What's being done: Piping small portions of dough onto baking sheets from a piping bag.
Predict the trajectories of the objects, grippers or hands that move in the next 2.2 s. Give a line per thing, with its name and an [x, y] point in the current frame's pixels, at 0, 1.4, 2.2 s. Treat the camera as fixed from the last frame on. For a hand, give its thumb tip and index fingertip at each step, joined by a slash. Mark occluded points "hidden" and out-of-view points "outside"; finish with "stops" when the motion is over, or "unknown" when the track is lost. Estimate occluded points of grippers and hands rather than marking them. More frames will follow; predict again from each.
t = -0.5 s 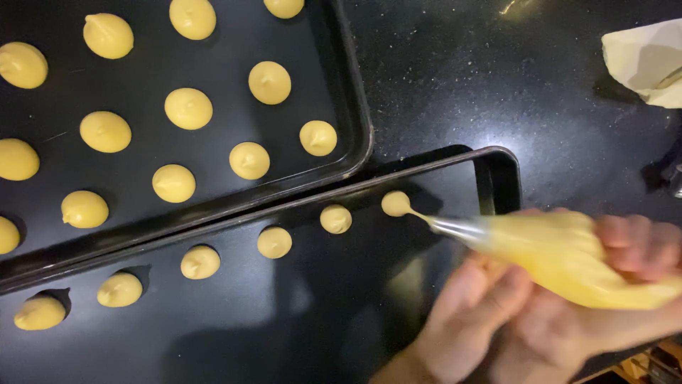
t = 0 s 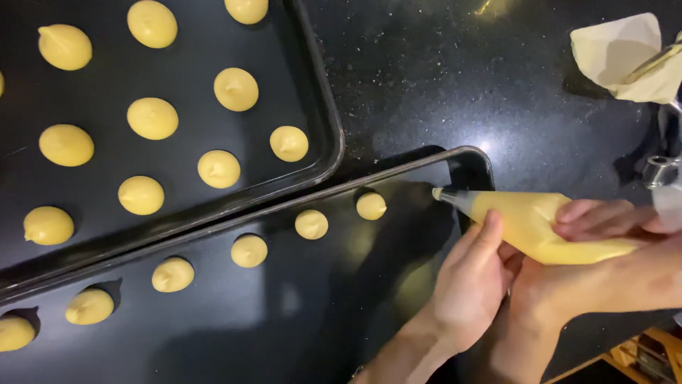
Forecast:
piping bag of yellow dough: [533, 224] [582, 227] hidden
left hand: [490, 216]/[534, 208] [528, 252]/[552, 246] unknown
right hand: [676, 241]/[635, 232] outside/[669, 248] unknown

